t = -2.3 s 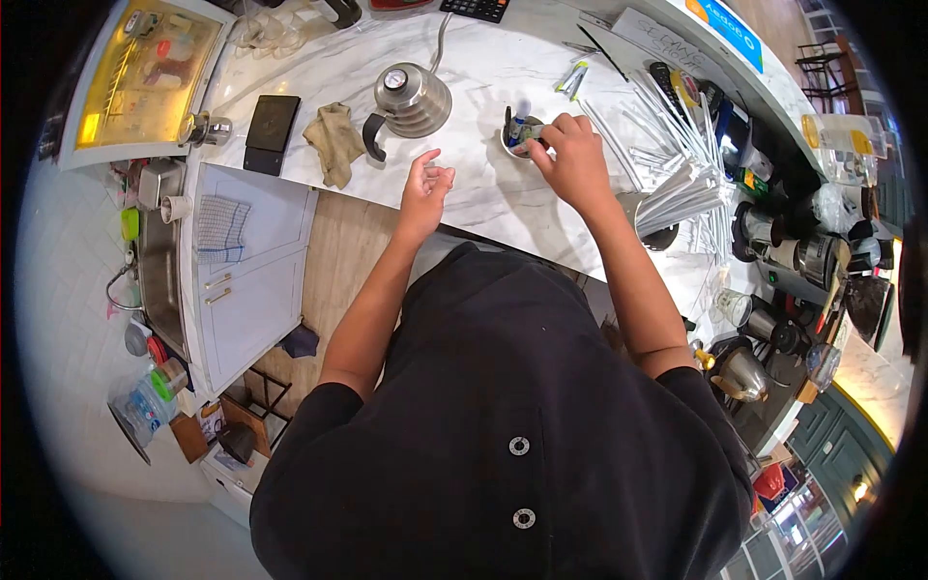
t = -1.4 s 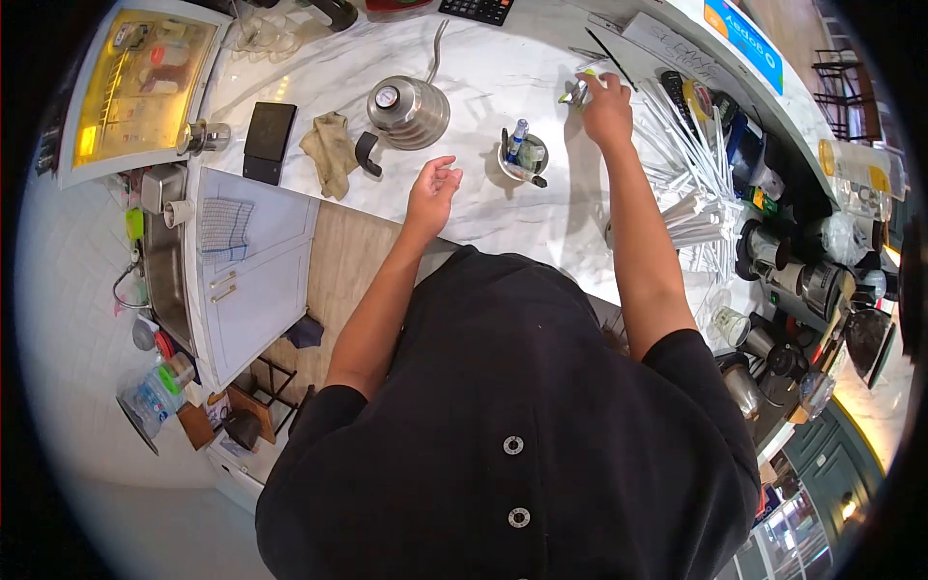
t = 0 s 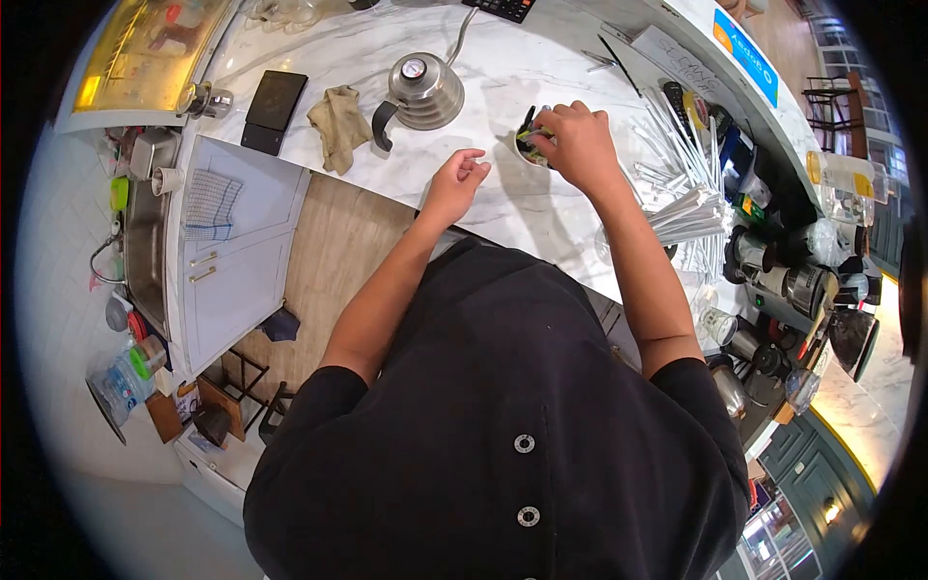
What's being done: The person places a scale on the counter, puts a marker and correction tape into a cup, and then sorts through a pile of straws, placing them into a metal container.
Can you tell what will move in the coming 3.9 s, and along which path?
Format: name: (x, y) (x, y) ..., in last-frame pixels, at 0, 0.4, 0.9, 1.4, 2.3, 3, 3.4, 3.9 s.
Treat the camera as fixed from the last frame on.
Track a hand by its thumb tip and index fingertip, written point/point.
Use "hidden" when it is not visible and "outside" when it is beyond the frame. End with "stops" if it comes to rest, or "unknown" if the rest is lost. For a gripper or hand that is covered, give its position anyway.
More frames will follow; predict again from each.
small gray metal cutter: (599, 59) (599, 59) (599, 59) (599, 59) (599, 59) (588, 92) (573, 111) (550, 124)
left hand: (488, 168)/(484, 156) (485, 164)/(480, 154) (476, 162)/(474, 153) (476, 162)/(475, 153) (488, 156)/(484, 146) (493, 154)/(490, 139) (506, 160)/(502, 144) (514, 153)/(508, 138)
right hand: (541, 137)/(542, 129) (546, 137)/(546, 127) (541, 144)/(534, 135) (544, 138)/(536, 139) (606, 78)/(613, 69) (589, 99)/(595, 96) (585, 107)/(589, 97) (561, 129)/(560, 119)

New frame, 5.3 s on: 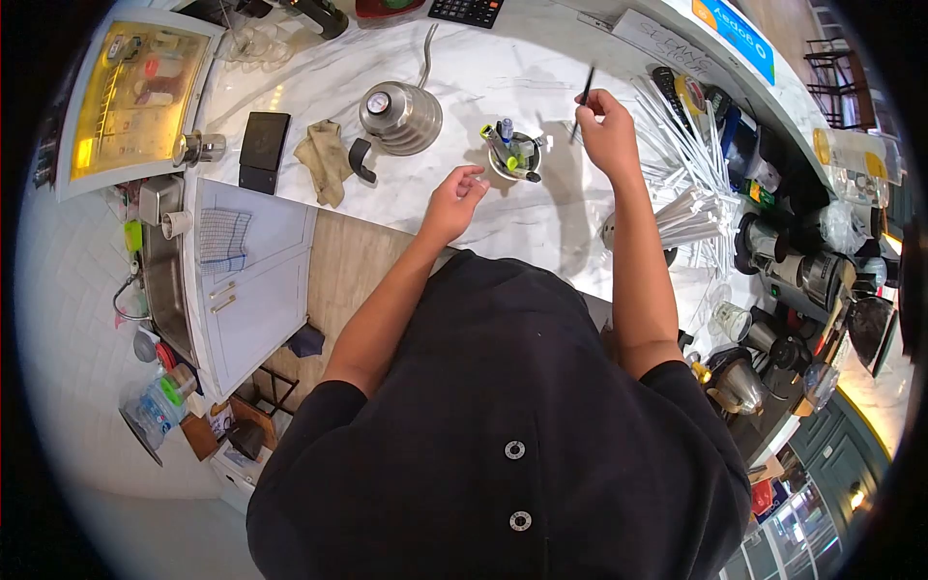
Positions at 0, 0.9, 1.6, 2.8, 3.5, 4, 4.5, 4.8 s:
white paper cup: (513, 158) (513, 158) (513, 158) (513, 158) (517, 161) (545, 128) (584, 61) (593, 37)
green and gray stationery items: (499, 146) (499, 146) (499, 146) (499, 146) (499, 147) (535, 112) (576, 42) (586, 21)
thin black pen: (583, 101) (536, 159) (531, 139) hidden hidden hidden hidden hidden
left hand: (488, 185)/(481, 172) (489, 179)/(485, 165) (492, 179)/(489, 165) (482, 183)/(484, 169) (462, 182)/(466, 169) (468, 181)/(472, 169) (471, 169)/(473, 159) (473, 167)/(474, 156)
right hand: (580, 110)/(580, 102) (539, 144)/(527, 120) (515, 125)/(518, 127) (514, 180)/(519, 143) (492, 183)/(548, 134) (527, 139)/(575, 106) (562, 66)/(611, 48) (568, 43)/(614, 29)

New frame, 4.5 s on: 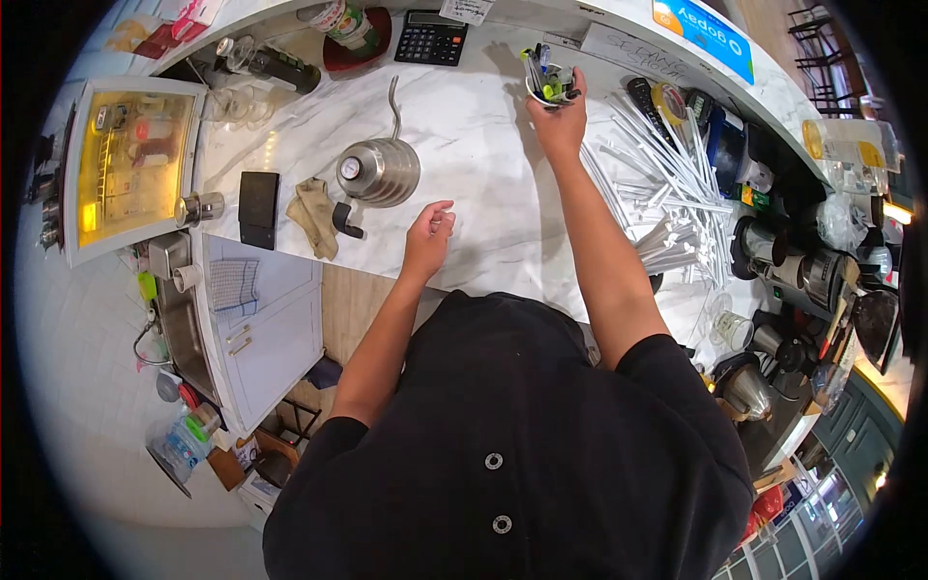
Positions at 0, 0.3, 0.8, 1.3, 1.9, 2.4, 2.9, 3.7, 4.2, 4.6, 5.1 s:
white paper cup: (551, 88) (559, 61) (554, 68) stops
green and gray stationery items: (536, 74) (544, 48) (543, 49) hidden hidden hidden hidden hidden hidden hidden hidden
metal straw container: (645, 267) (645, 267) (645, 267) (620, 274) (515, 242) (512, 232) stops
paper-wrapped straw: (606, 188) (606, 188) (606, 188) (606, 188) (606, 188) (599, 182) (572, 212) (587, 238) (519, 279) (486, 228) hidden
paper-wrapped straw: hidden hidden hidden hidden hidden hidden hidden (696, 230) (708, 271) (581, 221) (568, 213)
left hand: (451, 216)/(453, 204) (452, 214)/(454, 201) (454, 230)/(457, 217) (446, 257)/(451, 245) (407, 274)/(410, 259) (461, 296)/(464, 278) (572, 277)/(565, 261) (596, 252)/(600, 247) (528, 293)/(524, 291) (485, 233)/(478, 223) (532, 282)/(525, 265)
right hand: (529, 99)/(577, 71) (532, 73)/(579, 48) (518, 190)/(552, 160) (607, 273)/(671, 279) (485, 243)/(562, 224) (612, 233)/(633, 228) (600, 255)/(609, 246) (667, 271)/(667, 268) (654, 269)/(657, 263) (553, 240)/(562, 226) (636, 251)/(644, 240)

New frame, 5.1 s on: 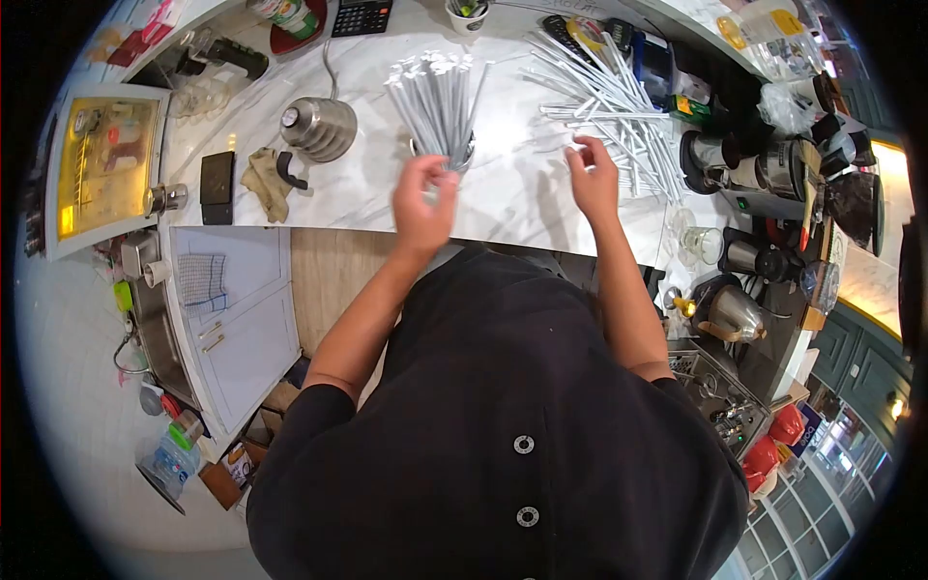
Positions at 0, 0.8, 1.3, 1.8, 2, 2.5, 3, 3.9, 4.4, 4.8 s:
paper-wrapped straw: hidden (593, 146) (533, 162) (359, 184) (376, 164) hidden hidden hidden hidden hidden
paper-wrapped straw: hidden (601, 163) (595, 143) (522, 131) (483, 130) hidden hidden hidden hidden hidden
paper-wrapped straw: hidden hidden hidden hidden hidden hidden (574, 146) (550, 167) (334, 182) (390, 134)
paper-wrapped straw: hidden hidden hidden hidden hidden hidden (604, 155) (616, 147) (546, 145) (470, 140)
left hand: (452, 176)/(443, 160) (561, 158)/(558, 153) (495, 179)/(498, 166) (320, 191)/(305, 167) (354, 149)/(359, 114) (414, 138)/(393, 103) (558, 169)/(559, 149) (508, 187)/(502, 181) (349, 183)/(335, 183) (403, 135)/(392, 128)
right hand: (566, 152)/(573, 142) (608, 173)/(609, 163) (604, 154)/(607, 147) (532, 125)/(544, 117) (492, 127)/(503, 116) (491, 128)/(505, 118) (608, 166)/(616, 161) (635, 165)/(639, 157) (599, 158)/(600, 134) (487, 125)/(493, 97)

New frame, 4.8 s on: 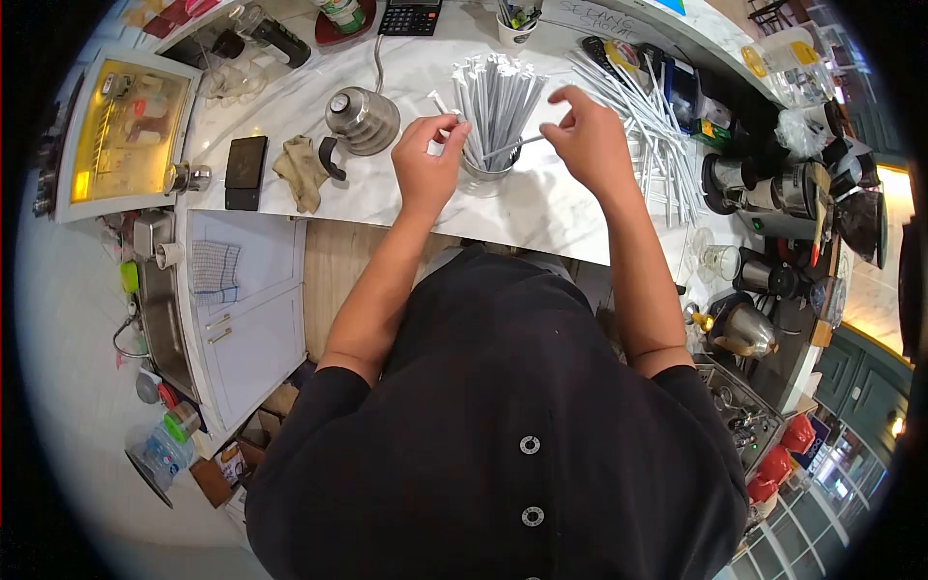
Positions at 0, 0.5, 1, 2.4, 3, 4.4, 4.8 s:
paper-wrapped straw: (529, 141) (515, 119) (489, 116) hidden hidden hidden hidden
paper-wrapped straw: hidden hidden hidden hidden (621, 127) (445, 157) (456, 131)
paper-wrapped straw: hidden hidden hidden hidden (651, 133) (564, 85) (528, 104)
left hand: (467, 129)/(456, 121) (456, 140)/(429, 121) (466, 124)/(449, 117) (564, 191)/(560, 177) (622, 136)/(610, 136) (404, 142)/(396, 135) (458, 113)/(449, 100)
right hand: (548, 128)/(553, 103) (503, 122)/(534, 82) (488, 107)/(501, 107) (632, 181)/(639, 174) (645, 142)/(649, 134) (550, 122)/(561, 100) (510, 133)/(519, 124)

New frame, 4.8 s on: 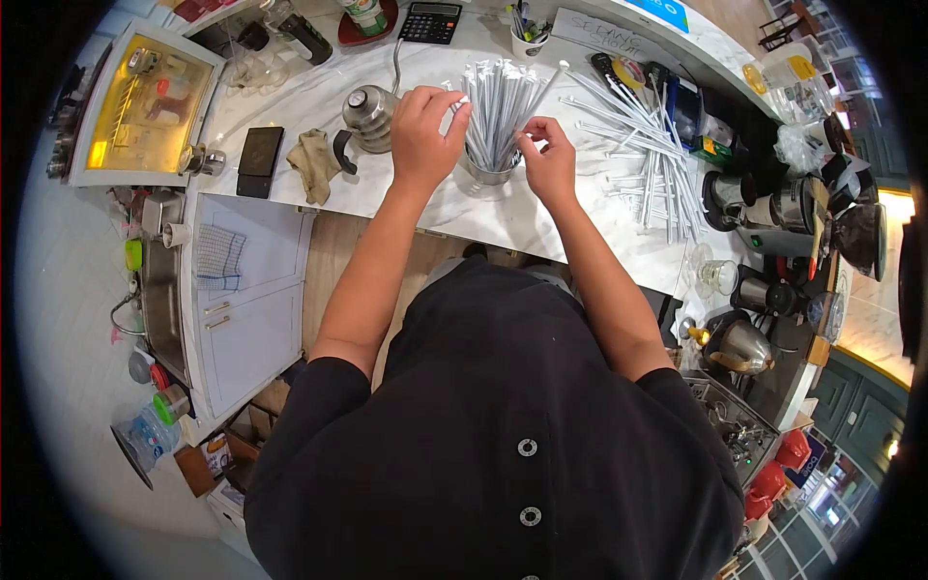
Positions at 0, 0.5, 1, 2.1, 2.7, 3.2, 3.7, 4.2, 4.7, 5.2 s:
paper-wrapped straw: (465, 128) (458, 113) (464, 108) hidden hidden hidden hidden hidden hidden hidden
paper-wrapped straw: hidden hidden hidden (632, 179) (632, 181) (630, 180) (601, 170) (510, 135) (450, 127) (458, 119)
paper-wrapped straw: hidden hidden hidden (651, 172) (649, 176) (657, 178) (669, 181) (635, 161) (534, 119) (513, 126)
left hand: (468, 111)/(461, 98) (471, 131)/(445, 111) (477, 113)/(461, 121) (610, 193)/(607, 181) (599, 185)/(598, 177) (600, 190)/(598, 183) (571, 176)/(566, 168) (469, 151)/(459, 145) (434, 103)/(424, 96) (452, 95)/(445, 88)
right hand: (516, 137)/(525, 129) (517, 107)/(534, 99) (523, 97)/(531, 99) (645, 197)/(649, 198) (645, 203)/(648, 204) (650, 204)/(653, 206) (679, 191)/(682, 188) (659, 157)/(675, 134) (548, 111)/(551, 82) (529, 119)/(527, 94)

